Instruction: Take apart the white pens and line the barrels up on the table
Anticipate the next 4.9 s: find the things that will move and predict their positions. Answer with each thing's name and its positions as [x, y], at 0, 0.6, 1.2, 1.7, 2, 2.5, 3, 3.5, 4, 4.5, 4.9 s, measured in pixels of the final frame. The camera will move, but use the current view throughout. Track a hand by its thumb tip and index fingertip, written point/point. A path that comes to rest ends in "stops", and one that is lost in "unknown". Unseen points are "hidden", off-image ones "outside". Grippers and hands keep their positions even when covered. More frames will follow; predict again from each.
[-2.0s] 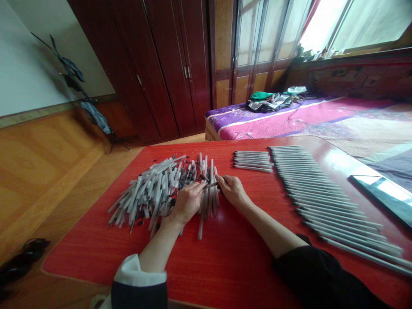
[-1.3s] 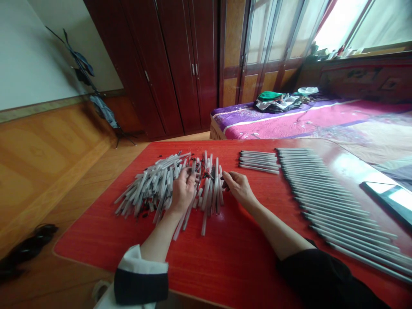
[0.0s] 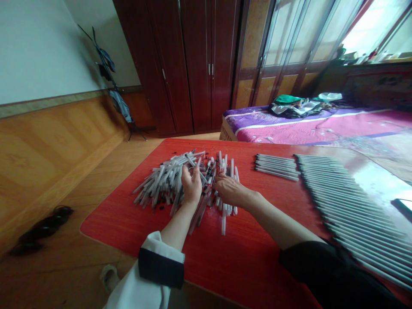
white pen with black tip: [195, 169] [210, 174] [215, 175] [215, 173] [233, 174] [281, 174] [280, 181] stops
white pen with black tip: hidden hidden hidden hidden hidden hidden [222, 187] [220, 181] [205, 170] [196, 170] [197, 162]
left hand: [198, 165]/[196, 165] [212, 168]/[208, 169] [219, 172]/[215, 172] [219, 171]/[216, 171] [226, 175]/[224, 169] [216, 177]/[217, 175] [226, 193]/[218, 191] [219, 186]/[215, 188] [207, 166]/[206, 163] [199, 163]/[200, 161] [200, 163]/[196, 160]
right hand: [221, 192]/[218, 194] [230, 189]/[227, 191] [231, 186]/[228, 187] [228, 184]/[227, 183] [250, 180]/[247, 182] [287, 177]/[283, 178] [233, 189]/[232, 190] [238, 179]/[236, 180] [229, 181]/[231, 182] [214, 180]/[211, 180] [208, 183]/[205, 185]

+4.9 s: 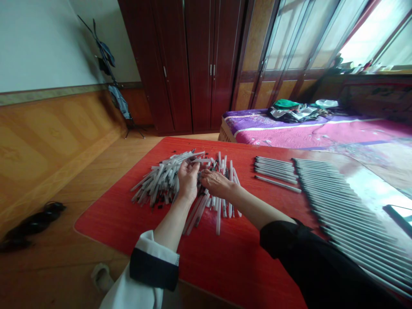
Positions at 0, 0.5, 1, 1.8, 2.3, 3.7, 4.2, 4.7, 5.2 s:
white pen with black tip: [198, 161] [198, 163] [199, 163] [215, 171] [214, 173] [207, 161] [194, 162] [195, 163] [197, 163]
thin black ink refill: hidden hidden [208, 172] [234, 174] [234, 176] hidden hidden hidden hidden
left hand: [201, 163]/[197, 160] [201, 164]/[194, 160] [202, 164]/[198, 162] [212, 173]/[213, 169] [210, 175]/[215, 171] [206, 168]/[208, 166] [195, 163]/[196, 161] unknown
right hand: [207, 183]/[204, 185] [209, 182]/[206, 183] [212, 183]/[209, 185] [239, 180]/[231, 174] [240, 181]/[232, 176] [235, 154]/[225, 143] [211, 183]/[208, 186] [225, 179]/[226, 182] [213, 179]/[215, 179]

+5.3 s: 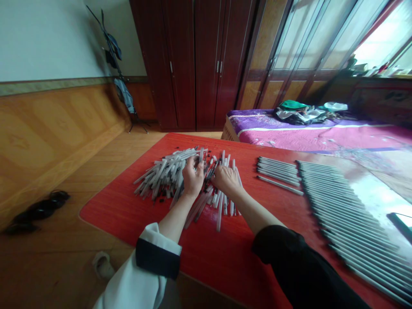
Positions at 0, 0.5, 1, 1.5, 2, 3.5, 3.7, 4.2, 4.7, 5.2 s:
white pen with black tip: [201, 160] [214, 173] [218, 172] [216, 172] [219, 173] [230, 184] stops
left hand: [201, 162]/[202, 158] [220, 175]/[222, 172] [220, 175]/[221, 172] [218, 174]/[219, 170] [220, 177]/[222, 173] [229, 187]/[233, 184] stops
right hand: [215, 177]/[216, 176] [243, 177]/[243, 179] [240, 191]/[235, 190] [231, 182]/[232, 184] [244, 180]/[240, 177] [249, 185]/[247, 182] [247, 186]/[246, 184] [247, 184]/[243, 186] [249, 182]/[249, 196] [248, 183]/[244, 189]

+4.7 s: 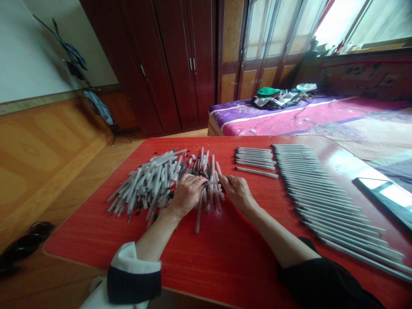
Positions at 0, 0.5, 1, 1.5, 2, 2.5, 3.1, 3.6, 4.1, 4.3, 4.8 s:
white pen with black tip: [207, 183] [206, 182] [205, 180] [206, 182] [206, 180] [206, 181] [206, 181] [205, 181] [183, 169] [187, 171] [194, 173]
left hand: [206, 185]/[209, 182] [205, 184]/[208, 181] [204, 184]/[207, 180] [204, 185]/[208, 181] [204, 185]/[208, 180] [204, 184]/[208, 181] [204, 184]/[208, 181] [204, 185]/[208, 182] [184, 167]/[183, 165] [187, 168]/[184, 165] [192, 171]/[188, 167]
right hand: [220, 176]/[224, 190] [220, 177]/[219, 184] [220, 177]/[217, 180] [219, 177]/[218, 182] [220, 178]/[217, 178] [219, 178]/[217, 180] [219, 179]/[216, 181] [219, 178]/[217, 181] [216, 191]/[216, 193] [215, 184]/[213, 185] [214, 186]/[212, 184]

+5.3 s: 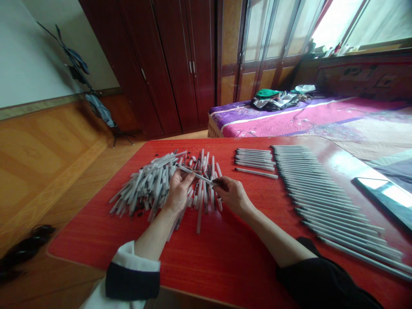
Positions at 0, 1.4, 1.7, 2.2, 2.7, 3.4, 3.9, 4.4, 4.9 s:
white pen with black tip: [196, 175] [241, 173] [253, 174] [257, 171] [261, 173] stops
empty white pen barrel: [219, 172] [224, 175] [232, 174] [232, 174] [232, 174] [217, 176] hidden hidden hidden
thin black ink refill: hidden hidden hidden hidden hidden hidden [219, 176] [225, 176] [228, 177]
left hand: [196, 173]/[191, 170] [192, 170]/[188, 164] [193, 170]/[189, 165] [193, 170]/[189, 165] [182, 172]/[182, 170] [194, 181]/[192, 181] [198, 180]/[197, 182] [191, 181]/[191, 182] [183, 217]/[180, 213]
right hand: [213, 186]/[211, 184] [252, 174]/[251, 176] [266, 175]/[263, 175] [263, 172]/[259, 172] [239, 173]/[237, 174] [221, 185]/[218, 186] [217, 182]/[214, 181] [229, 172]/[229, 175] [233, 172]/[232, 174]

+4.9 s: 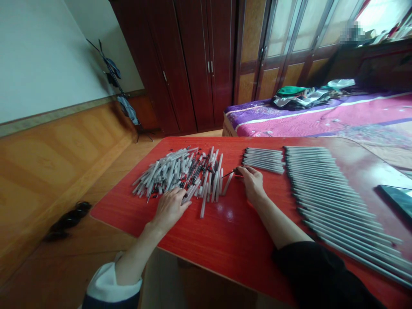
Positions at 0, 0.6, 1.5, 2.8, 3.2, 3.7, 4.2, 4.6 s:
translucent white pen barrel: hidden hidden [214, 164] [213, 174] [211, 172] [213, 172] [214, 173] [198, 162]
thin black ink refill: [232, 172] [235, 174] [246, 167] [231, 166] [240, 160] [235, 162] [225, 168] hidden
left hand: [189, 202]/[187, 199] [194, 185]/[197, 187] [223, 171]/[222, 162] [214, 177]/[218, 168] [212, 176]/[214, 172] [213, 177]/[213, 173] [216, 177]/[216, 175] [203, 166]/[205, 165]
right hand: [237, 167]/[236, 169] [241, 168]/[241, 169] [250, 166]/[249, 166] [229, 168]/[227, 170] [246, 157]/[247, 160] [243, 158]/[244, 161] [230, 164]/[229, 167] [230, 166]/[228, 165]

